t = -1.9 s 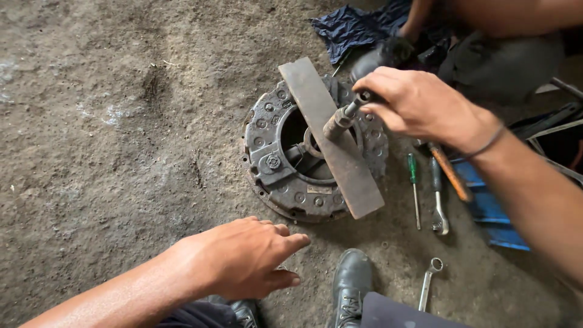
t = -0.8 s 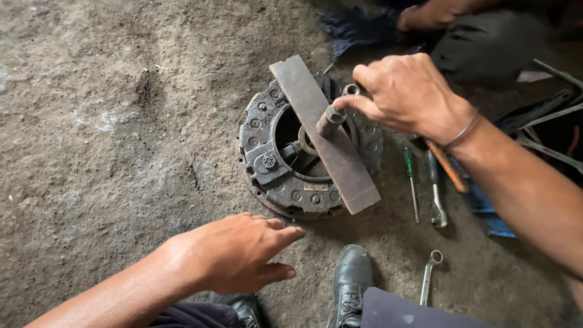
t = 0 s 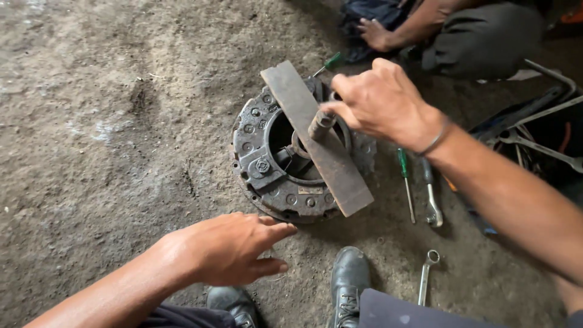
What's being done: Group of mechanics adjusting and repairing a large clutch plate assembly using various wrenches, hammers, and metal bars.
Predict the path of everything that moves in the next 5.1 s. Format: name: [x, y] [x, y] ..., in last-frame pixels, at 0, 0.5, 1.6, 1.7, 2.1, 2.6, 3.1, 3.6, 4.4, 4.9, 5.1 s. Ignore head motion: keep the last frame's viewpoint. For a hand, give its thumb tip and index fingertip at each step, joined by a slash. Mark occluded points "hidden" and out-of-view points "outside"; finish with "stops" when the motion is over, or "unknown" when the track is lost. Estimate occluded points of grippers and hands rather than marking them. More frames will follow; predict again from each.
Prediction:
left hand: [283, 269]/[293, 226] [283, 268]/[294, 224] [279, 264]/[289, 220] [279, 265]/[287, 222] [279, 264]/[286, 222] [278, 257]/[284, 216] stops

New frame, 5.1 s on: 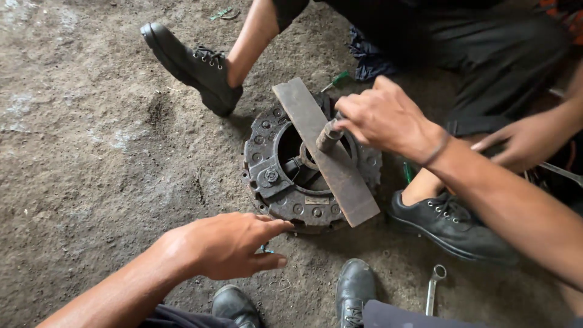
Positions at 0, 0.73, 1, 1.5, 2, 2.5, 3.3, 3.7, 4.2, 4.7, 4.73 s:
left hand: [283, 263]/[288, 225] [287, 263]/[291, 224] [286, 262]/[290, 222] [285, 260]/[293, 219] [286, 261]/[291, 222] [285, 257]/[291, 219] [259, 260]/[269, 210] [271, 260]/[284, 209] [268, 254]/[282, 206] [289, 246]/[308, 184] [292, 244]/[311, 181]
right hand: [331, 131]/[346, 112] [320, 116]/[346, 99] [326, 125]/[343, 104] [326, 123]/[357, 112] [330, 131]/[344, 112] [327, 121]/[355, 111] [330, 131]/[347, 110] [328, 134]/[342, 117] [329, 127]/[349, 116] [328, 135]/[334, 109] [331, 135]/[332, 112]

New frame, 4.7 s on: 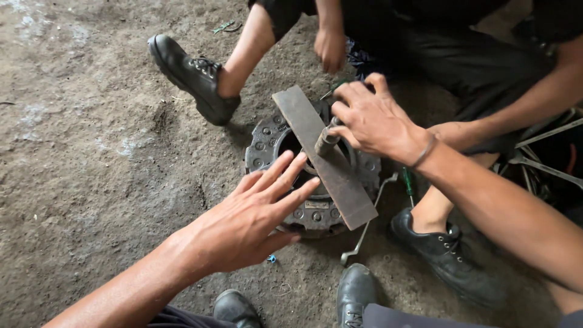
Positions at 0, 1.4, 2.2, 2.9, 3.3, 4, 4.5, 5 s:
left hand: [296, 242]/[313, 180] [277, 261]/[289, 214] [278, 262]/[289, 214] [277, 261]/[290, 213] [277, 260]/[289, 212] [275, 260]/[288, 214] [276, 259]/[288, 214] [275, 260]/[280, 221]
right hand: [332, 136]/[333, 114] [325, 131]/[343, 112] [328, 139]/[335, 111] [336, 136]/[342, 115] [330, 139]/[335, 117] [331, 142]/[340, 112] [327, 137]/[347, 118] [330, 135]/[345, 118]

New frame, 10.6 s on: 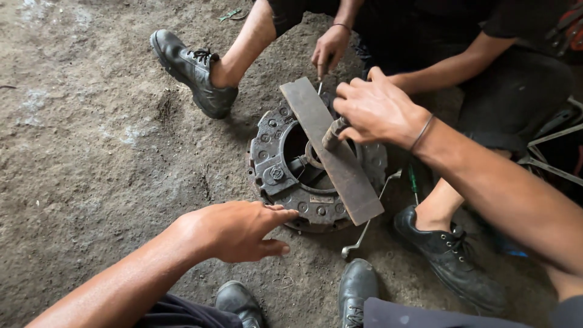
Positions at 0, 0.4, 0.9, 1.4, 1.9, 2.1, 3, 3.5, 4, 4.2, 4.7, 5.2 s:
steel hex nut: [339, 125] [338, 128] [337, 122] [343, 124] [350, 125] [353, 126] [353, 126] [353, 126] [348, 129] [347, 128] stops
large silver ring wrench: [372, 215] [372, 215] [372, 215] [372, 215] [372, 215] [372, 215] [406, 208] [432, 147] [434, 106] [427, 93] [439, 124] [398, 187]
right hand: [337, 135]/[354, 114] [339, 138]/[345, 110] [332, 131]/[354, 111] [337, 131]/[353, 116] [341, 130]/[353, 109] [398, 123]/[409, 104] [402, 223]/[398, 213] [454, 149]/[455, 173] [429, 103]/[439, 108] [422, 93]/[435, 89] [431, 124]/[437, 125] [397, 228]/[401, 181]

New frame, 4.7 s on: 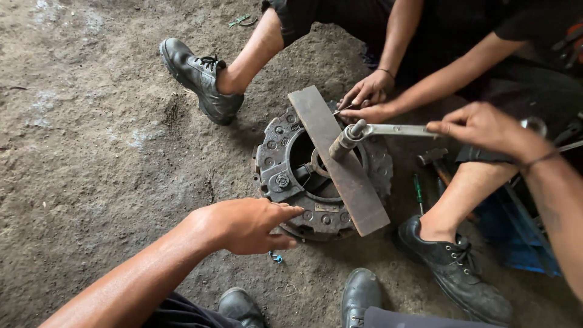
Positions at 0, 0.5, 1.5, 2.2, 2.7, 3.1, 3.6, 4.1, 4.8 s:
large silver ring wrench: [442, 131] [402, 190] [435, 114] [428, 153] [442, 149] [428, 94] [418, 87] [419, 99] [407, 181]
left hand: [293, 247]/[299, 208] [294, 254]/[303, 213] [293, 236]/[301, 196] [294, 235]/[299, 195] [299, 245]/[306, 202] [296, 238]/[301, 201] [326, 226]/[309, 205] [346, 171]/[337, 169] [345, 167]/[339, 166]
right hand: [435, 131]/[440, 132] [399, 230]/[404, 185] [398, 113]/[408, 123] [403, 148]/[405, 150] [407, 131]/[414, 145] [394, 97]/[395, 102] [384, 107]/[401, 98] [390, 112]/[412, 100] [408, 173]/[405, 190]

